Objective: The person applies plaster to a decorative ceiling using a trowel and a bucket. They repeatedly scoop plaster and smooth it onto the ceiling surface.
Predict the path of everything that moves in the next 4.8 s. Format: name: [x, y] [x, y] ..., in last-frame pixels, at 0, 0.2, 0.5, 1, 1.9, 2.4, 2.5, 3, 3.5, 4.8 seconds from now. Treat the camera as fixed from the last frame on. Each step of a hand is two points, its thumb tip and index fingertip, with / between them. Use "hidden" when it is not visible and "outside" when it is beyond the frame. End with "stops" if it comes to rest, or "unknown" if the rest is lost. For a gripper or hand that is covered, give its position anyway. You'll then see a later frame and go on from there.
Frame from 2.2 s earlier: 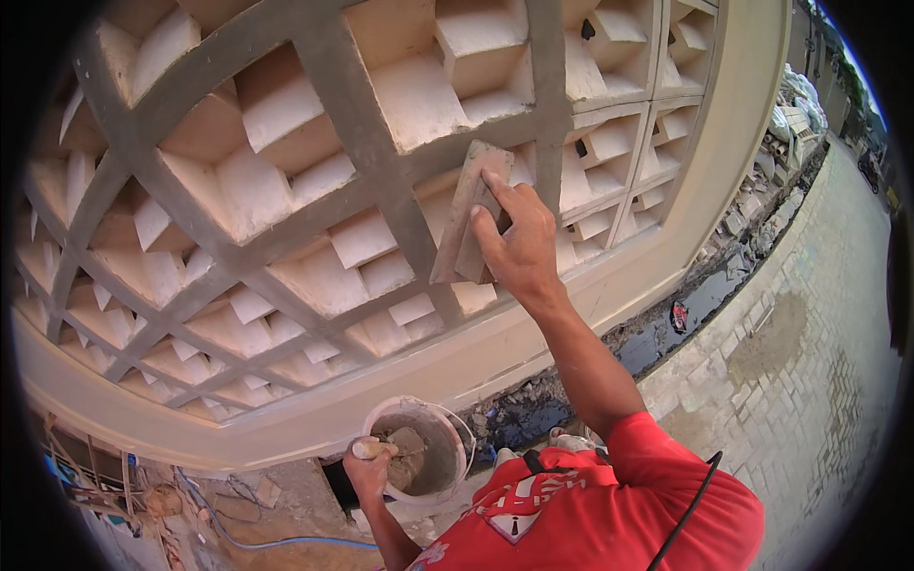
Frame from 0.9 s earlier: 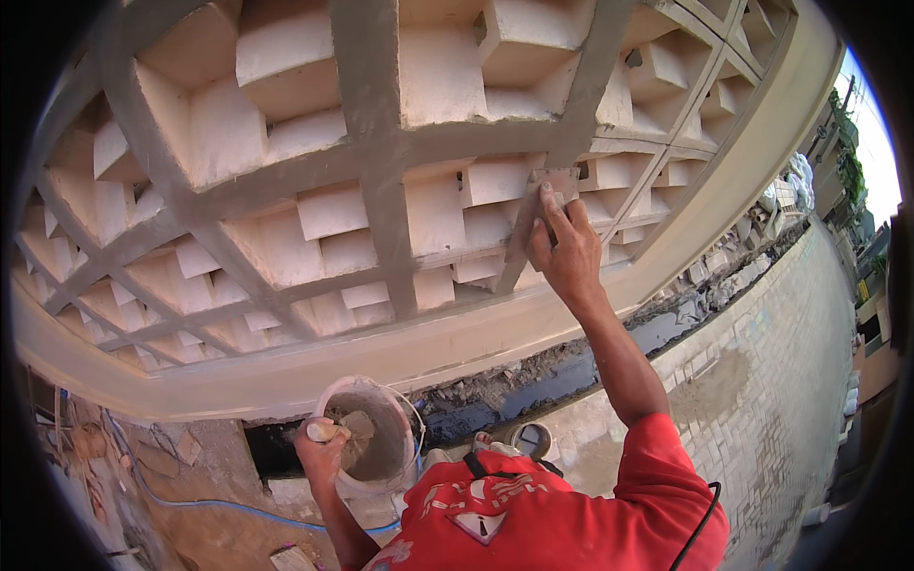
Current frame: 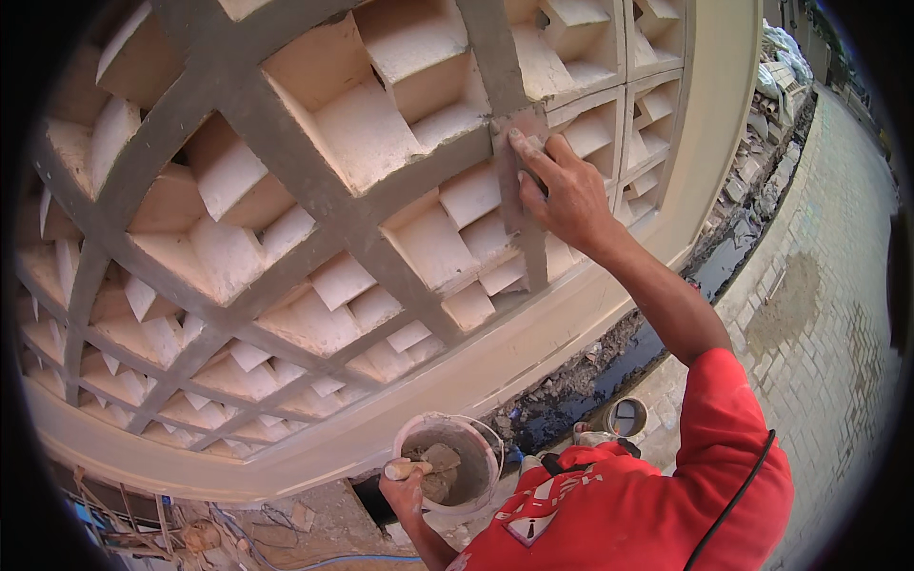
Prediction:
rectangular plastering trowel: [521, 168] [539, 192] [521, 183] [501, 166] [329, 297] [353, 303] [382, 279] [417, 244] [396, 246] [529, 173]
pale pink plaster bucket: [446, 465] [441, 462] [440, 462] [440, 464] [421, 484] [430, 487] [428, 486] [431, 480] [434, 474] [425, 478]
small wooden-handled trowel: [421, 464] [414, 463] [414, 463] [415, 467] [398, 484] [407, 484] [407, 485] [413, 480] [413, 475] [401, 479]
left hand: [417, 470]/[403, 462] [410, 468]/[397, 460] [410, 469]/[397, 462] [414, 471]/[400, 465] [400, 488]/[387, 481] [408, 489]/[396, 483] [407, 491]/[395, 484] [413, 486]/[402, 478] [412, 481]/[402, 473] [400, 483]/[388, 477]
right hand: [531, 181]/[517, 144] [550, 207]/[534, 170] [525, 199]/[513, 161] [518, 155]/[529, 113] [336, 303]/[345, 260] [356, 310]/[360, 264] [390, 277]/[400, 228] [420, 244]/[431, 200] [402, 240]/[411, 196] [550, 144]/[514, 121]

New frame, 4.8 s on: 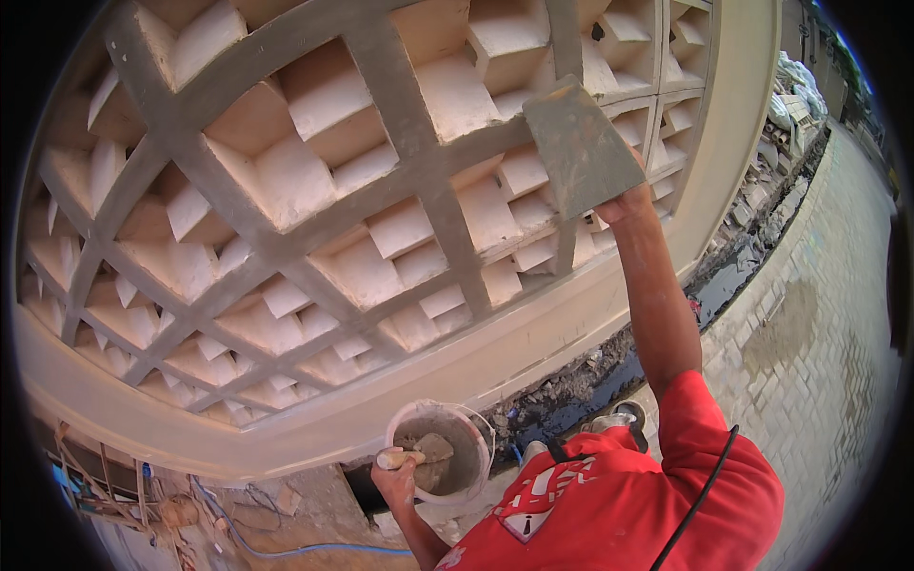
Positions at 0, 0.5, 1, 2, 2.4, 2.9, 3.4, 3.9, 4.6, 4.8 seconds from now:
rectangular plastering trowel: [583, 150] [575, 152] [554, 173] [498, 183] [582, 197] [516, 176] [505, 179] [535, 325] [553, 222] [531, 221]
pale pink plaster bucket: [437, 454] [436, 459] [437, 459] [438, 466] [441, 466] [444, 460] [438, 474] stops
small wooden-handled trowel: [413, 454] [412, 459] [411, 458] [414, 468] [416, 469] [419, 465] [414, 474] [419, 471] [414, 472] [408, 478]
left hand: [411, 458]/[399, 451] [411, 463]/[398, 457] [410, 463]/[397, 456] [415, 473]/[401, 467] [414, 472]/[401, 467] [419, 467]/[405, 462] [414, 478]/[400, 472] [418, 475]/[406, 469] [412, 474]/[398, 468] [405, 482]/[390, 475]
right hand: [602, 129]/[574, 108] [606, 139]/[571, 118] [567, 146]/[546, 129] [508, 157]/[492, 141] [593, 175]/[573, 158] [520, 146]/[505, 135] [508, 147]/[488, 138] [521, 306]/[513, 301] [569, 209]/[553, 187] [550, 203]/[526, 184]

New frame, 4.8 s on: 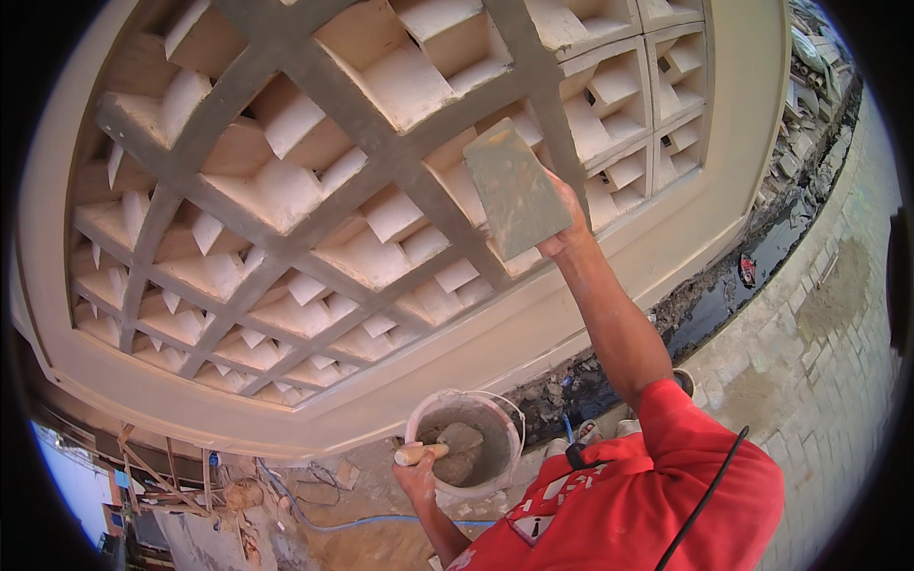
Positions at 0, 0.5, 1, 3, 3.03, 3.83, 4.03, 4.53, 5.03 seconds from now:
rectangular plastering trowel: [516, 190] [464, 191] [496, 207] [686, 390] [688, 384] [670, 401] [669, 395] [742, 271] [575, 33]
pale pink plaster bucket: [463, 444] [460, 456] [466, 445] [584, 413] [589, 411] [621, 411] [620, 409] [569, 416] [511, 423]
small wooden-handled trowel: [434, 448] [433, 460] [439, 450] [565, 424] [569, 420] [613, 418] [611, 417] [550, 421] [493, 422]
left hand: [431, 452]/[417, 445] [430, 462]/[417, 456] [433, 452]/[420, 447] [565, 433]/[556, 423] [570, 431]/[560, 420] [617, 430]/[609, 421] [616, 427]/[607, 420] [557, 427]/[541, 425] [500, 427]/[484, 425]
right hand: [532, 169]/[506, 153] [479, 165]/[464, 147] [507, 183]/[492, 161] [698, 380]/[691, 373] [699, 375]/[693, 367] [670, 408]/[672, 409] [673, 403]/[676, 403] [758, 281]/[746, 271] [606, 6]/outside

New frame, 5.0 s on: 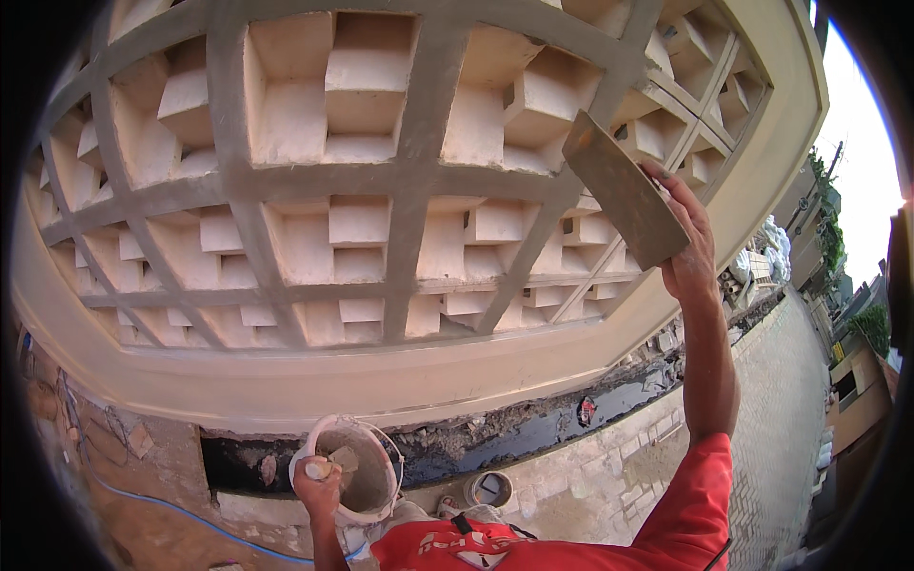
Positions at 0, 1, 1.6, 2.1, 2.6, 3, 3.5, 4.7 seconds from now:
rectangular plastering trowel: [624, 190] [649, 177] [559, 245] [534, 239] [546, 264] [612, 189] [648, 114] [628, 115]
pale pink plaster bucket: [350, 471] [339, 452] [336, 457] [351, 468] [352, 462] [361, 457] [380, 444] [374, 445]
small wooden-handled trowel: [331, 464] [321, 449] [311, 456] [324, 467] [329, 465] [344, 456] [361, 445] [353, 446]
left hand: [337, 471]/[321, 463] [325, 456]/[309, 447] [309, 462]/[295, 453] [322, 473]/[309, 467] [328, 471]/[313, 464] [347, 460]/[330, 455] [362, 448]/[347, 445] [351, 451]/[337, 445]
right hand: [664, 192]/[644, 168] [690, 198]/[672, 162] [558, 275]/[582, 232] [534, 268]/[545, 218] [552, 279]/[550, 240] [623, 208]/[595, 194] [657, 134]/[627, 127] [635, 142]/[608, 133]

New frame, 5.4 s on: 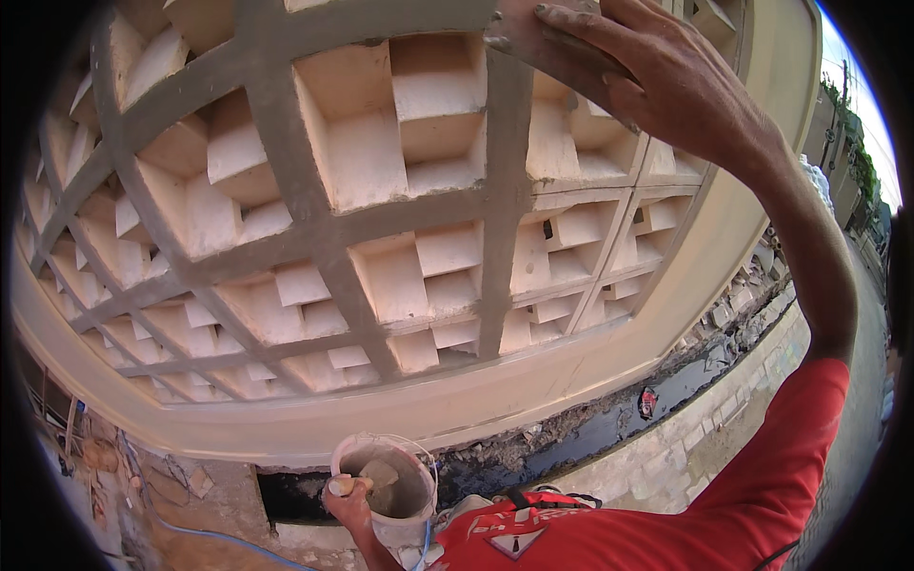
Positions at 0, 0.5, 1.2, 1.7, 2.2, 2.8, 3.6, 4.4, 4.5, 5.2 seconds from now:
rectangular plastering trowel: [571, 50] [516, 248] [498, 224] [508, 252] [373, 294] [432, 254] [305, 298] [603, 256] [587, 243] [563, 181]
pale pink plaster bucket: [384, 484] [372, 483] [356, 489] [348, 494] [325, 501] [316, 500] [322, 509] [330, 497] [334, 497] [352, 497]
small wooden-handled trowel: [361, 481] [349, 481] [331, 487] [322, 491] [300, 500] [292, 502] [299, 507] [305, 494] [308, 493] [325, 498]
left hand: [359, 484]/[346, 480] [348, 484]/[336, 479] [327, 488]/[314, 481] [316, 493]/[302, 484] [295, 502]/[281, 493] [285, 502]/[272, 494] [295, 511]/[280, 501] [300, 497]/[285, 488] [303, 495]/[288, 486] [320, 500]/[305, 493]
right hand: [606, 91]/[552, 28] [522, 275]/[522, 217] [504, 266]/[502, 204] [503, 278]/[525, 223] [377, 308]/[408, 258] [410, 271]/[452, 226] [304, 318]/[325, 265] [624, 253]/[608, 215] [619, 231]/[600, 201] [582, 151]/[556, 131]

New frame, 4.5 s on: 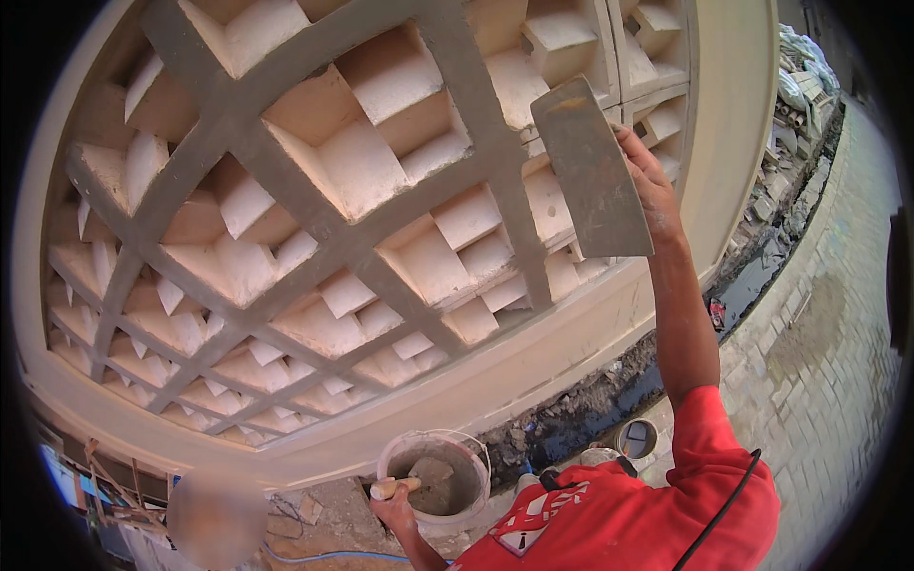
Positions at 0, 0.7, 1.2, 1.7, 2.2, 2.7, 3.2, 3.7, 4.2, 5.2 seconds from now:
rectangular plastering trowel: [593, 170] [546, 119] [542, 136] [565, 135] [567, 156] [491, 191] [499, 224] [511, 232] [502, 185] [556, 145]
pale pink plaster bucket: [433, 480] [449, 475] [448, 469] [449, 465] [447, 472] [449, 473] [451, 468] [451, 464] [452, 466] [453, 482]
small wooden-handled trowel: [408, 482] [424, 482] [424, 476] [424, 470] [422, 477] [425, 480] [426, 474] [427, 470] [428, 471] [428, 488]
left hand: [404, 486]/[389, 481] [420, 485]/[405, 483] [419, 480]/[406, 477] [420, 475]/[406, 472] [417, 479]/[402, 476] [420, 482]/[402, 478] [422, 476]/[407, 473] [422, 473]/[409, 469] [421, 477]/[404, 472] [423, 491]/[407, 488]
right hand: [618, 149]/[592, 125] [552, 85]/[522, 74] [556, 111]/[530, 96] [573, 118]/[556, 99] [586, 139]/[563, 114] [510, 222]/[497, 166] [511, 241]/[500, 189] [521, 248]/[509, 200] [511, 210]/[496, 164] [568, 127]/[531, 101]

